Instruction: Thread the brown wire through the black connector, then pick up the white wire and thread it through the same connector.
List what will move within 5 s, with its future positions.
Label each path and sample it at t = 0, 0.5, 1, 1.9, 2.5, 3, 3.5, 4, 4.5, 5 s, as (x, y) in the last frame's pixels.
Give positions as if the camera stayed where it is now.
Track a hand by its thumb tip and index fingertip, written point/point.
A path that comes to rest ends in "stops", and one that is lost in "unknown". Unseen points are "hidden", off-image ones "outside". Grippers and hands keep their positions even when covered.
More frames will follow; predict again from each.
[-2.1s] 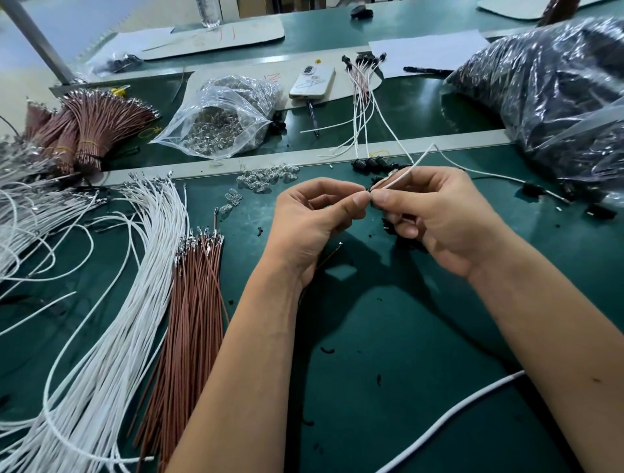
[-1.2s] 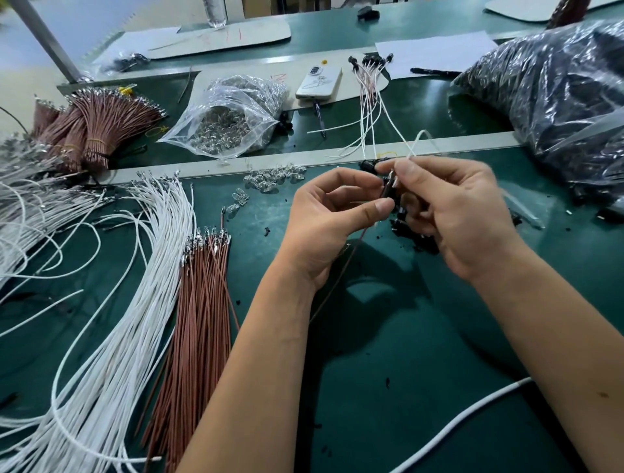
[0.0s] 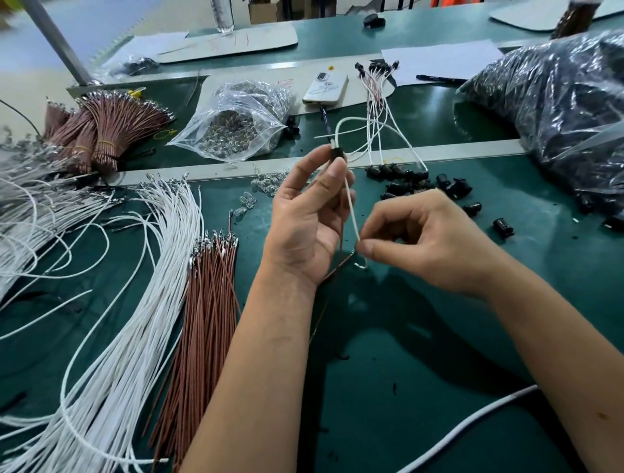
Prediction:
black connector: (337, 154) (349, 171) (325, 156) (370, 180) (380, 180) (370, 198) (358, 195) (379, 189) (375, 192) (373, 189)
white wire: (351, 207) (350, 259) (416, 313) (401, 355) (406, 368) (406, 379) (408, 370) (407, 367) (409, 364) (428, 361)
brown wire: (325, 304) (332, 308) (365, 274) (360, 288) (360, 283) (374, 296) (376, 290) (379, 282) (386, 282) (394, 279)
left hand: (346, 171)/(337, 152) (358, 186)/(346, 169) (332, 167)/(328, 156) (382, 198)/(367, 180) (386, 190)/(379, 179) (367, 191)/(364, 188) (350, 191)/(355, 188) (374, 197)/(370, 182) (368, 181)/(365, 185) (360, 178)/(363, 178)
right hand: (360, 250)/(367, 253) (352, 235)/(361, 251) (392, 296)/(405, 321) (373, 258)/(372, 264) (372, 207)/(380, 216) (371, 213)/(380, 221) (372, 223)/(376, 232) (372, 210)/(376, 215) (373, 208)/(379, 211) (380, 202)/(376, 213)

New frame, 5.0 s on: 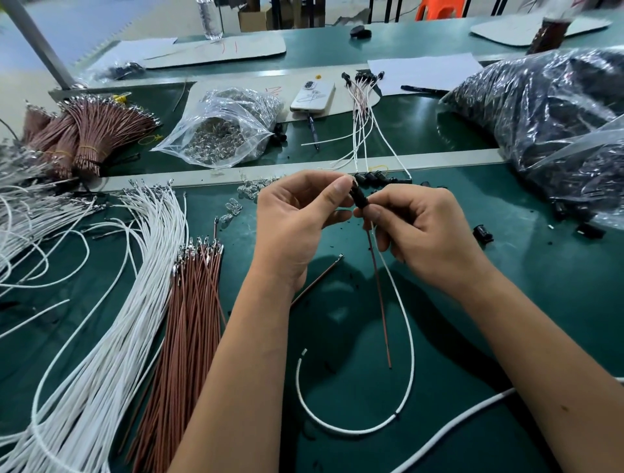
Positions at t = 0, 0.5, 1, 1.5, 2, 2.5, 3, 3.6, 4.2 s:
black connector: (358, 196) (362, 197) (359, 197) (358, 204) (366, 213) (362, 213) (363, 207) stops
white wire: (411, 366) (477, 407) (474, 400) (495, 369) (404, 258) (401, 261) (401, 256) (505, 367) (502, 370)
brown wire: (378, 285) (379, 286) (378, 285) (375, 295) (370, 308) (364, 311) (364, 308) (363, 303) (360, 292)
left hand: (345, 186)/(347, 186) (357, 192)/(354, 188) (351, 188)/(349, 189) (355, 191)/(352, 193) (361, 202)/(360, 202) (354, 200)/(355, 202) (375, 221)/(362, 214) (377, 225)/(369, 209) (380, 224)/(367, 204)
right hand: (364, 209)/(361, 220) (371, 206)/(361, 216) (366, 210)/(366, 215) (359, 219)/(362, 220) (362, 232)/(366, 232) (358, 234)/(363, 236) (357, 228)/(365, 237) (360, 226)/(369, 232) (363, 221)/(366, 220)

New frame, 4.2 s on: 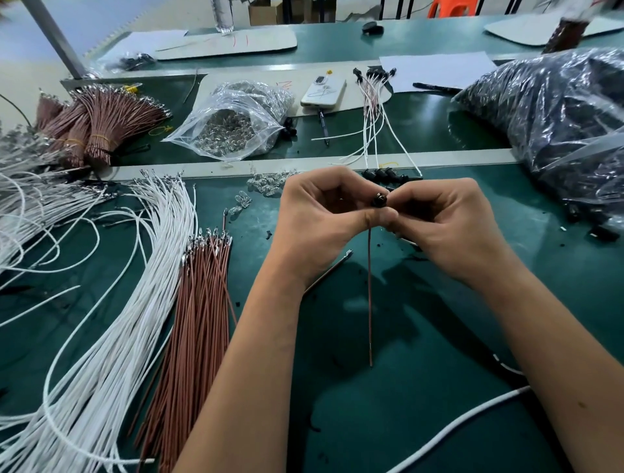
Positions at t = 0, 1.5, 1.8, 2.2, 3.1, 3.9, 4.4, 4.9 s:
black connector: (379, 201) (380, 202) (380, 206) (366, 182) (377, 189) (381, 196) (379, 192) (368, 179)
white wire: (513, 371) (506, 372) (511, 379) (520, 267) (525, 257) (530, 259) (527, 258) (531, 245)
brown wire: (370, 288) (372, 289) (375, 293) (384, 286) hidden hidden hidden hidden
left hand: (392, 221)/(379, 200) (392, 226)/(381, 193) (391, 226)/(380, 196) (382, 200)/(361, 187) (387, 212)/(374, 190) (392, 221)/(381, 188) (391, 215)/(378, 191) (377, 200)/(372, 184)
right hand: (374, 217)/(378, 216) (377, 218)/(391, 228) (378, 221)/(394, 229) (369, 202)/(383, 206) (385, 201)/(375, 202) (390, 204)/(386, 210) (379, 205)/(382, 208) (373, 203)/(382, 223)

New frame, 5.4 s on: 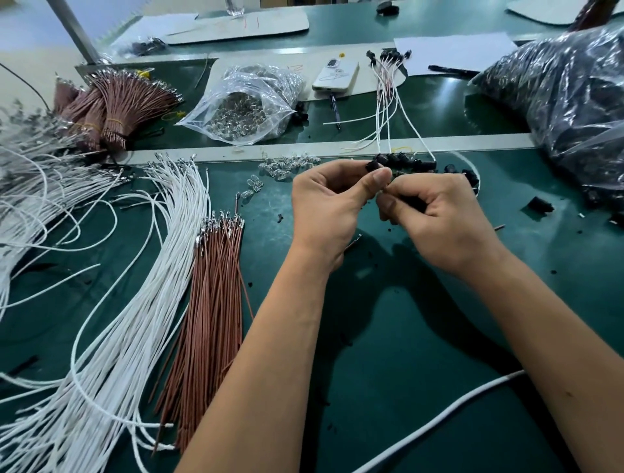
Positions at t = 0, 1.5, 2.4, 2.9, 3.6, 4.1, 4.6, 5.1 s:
black connector: (373, 168) (295, 157) (380, 185) (384, 195) (388, 200) (392, 199) (396, 202) (401, 192)
white wire: (470, 166) (372, 241) (390, 256) (388, 260) (393, 269) (390, 269) (391, 273) (393, 269)
brown wire: (497, 228) (368, 236) (408, 248) (398, 250) (402, 284) (387, 295) (382, 300) (376, 296)
small metal spring: hidden (318, 122) (390, 185) (395, 192) hidden hidden hidden (408, 184)
left hand: (384, 181)/(377, 175) (309, 162)/(295, 163) (391, 194)/(381, 185) (388, 206)/(388, 189) (387, 211)/(389, 194) (395, 214)/(387, 201) (398, 217)/(387, 206) (402, 209)/(391, 197)
right hand: (379, 197)/(388, 217) (318, 137)/(322, 136) (400, 185)/(401, 183) (404, 198)/(405, 194) (405, 206)/(405, 205) (405, 204)/(409, 205) (405, 207)/(411, 208) (422, 184)/(416, 192)

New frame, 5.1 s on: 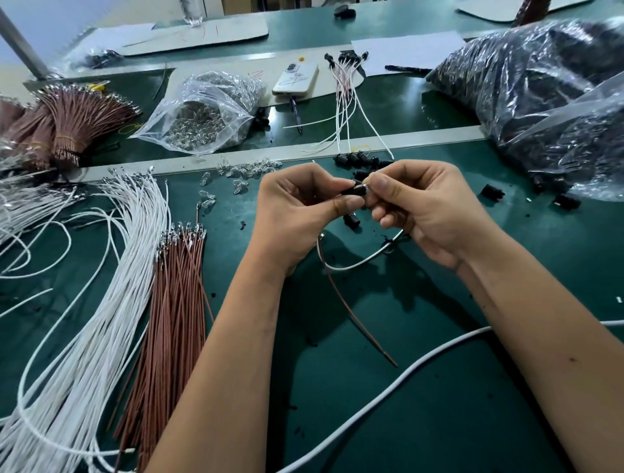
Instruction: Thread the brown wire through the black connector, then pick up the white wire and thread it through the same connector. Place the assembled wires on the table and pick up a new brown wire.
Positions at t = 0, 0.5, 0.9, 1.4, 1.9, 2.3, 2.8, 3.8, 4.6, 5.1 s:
black connector: (355, 191) (359, 191) (367, 182) (365, 185) (336, 150) (387, 82) outside (346, 55) stops
white wire: (353, 266) (355, 266) (353, 265) (356, 266) (351, 260) (368, 170) (398, 64) (342, 105) stops
brown wire: (339, 295) (337, 295) (335, 293) (335, 297) (339, 274) (372, 225) (390, 142) (341, 72) hidden hidden
brown wire: hidden hidden hidden hidden hidden hidden hidden hidden (212, 324) (287, 128)
left hand: (359, 207)/(346, 196) (362, 206)/(346, 199) (368, 201)/(350, 194) (368, 199)/(351, 197) (347, 164)/(323, 174) (351, 143)/(372, 162) (400, 83)/(415, 106) (333, 164)/(336, 156) (78, 166)/(99, 196) (240, 165)/(238, 179)
right hand: (372, 181)/(369, 190) (365, 176)/(375, 190) (380, 165)/(371, 182) (375, 168)/(372, 183) (326, 217)/(332, 228) (362, 153)/(359, 170) outside (365, 107)/(374, 117) (191, 265)/(202, 270) (281, 107)/(282, 123)

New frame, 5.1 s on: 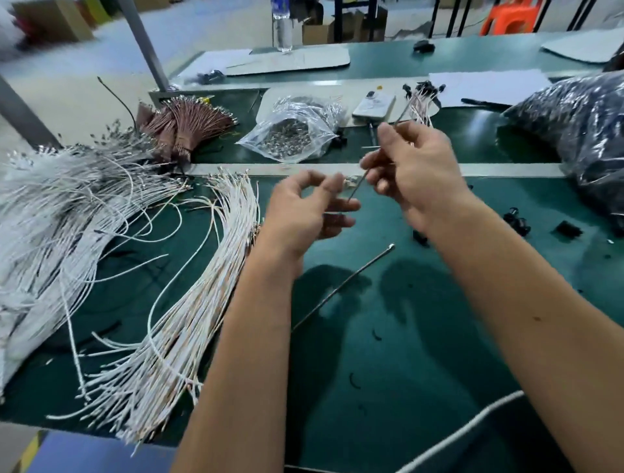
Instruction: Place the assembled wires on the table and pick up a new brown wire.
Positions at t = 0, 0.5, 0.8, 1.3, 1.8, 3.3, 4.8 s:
black connector: hidden (429, 191) (402, 208) (406, 204) (407, 204) (420, 203) (433, 201)
brown wire: (382, 148) (499, 148) (511, 174) (514, 176) (520, 181) (529, 180) (541, 178)
left hand: (338, 175)/(334, 186) (424, 198)/(414, 203) (419, 216)/(405, 204) (421, 212)/(402, 204) (423, 214)/(408, 201) (423, 217)/(412, 202) (424, 198)/(426, 202)
right hand: (380, 131)/(379, 144) (445, 186)/(445, 183) (457, 187)/(462, 183) (451, 190)/(458, 187) (449, 190)/(454, 191) (455, 190)/(462, 192) (448, 191)/(462, 191)

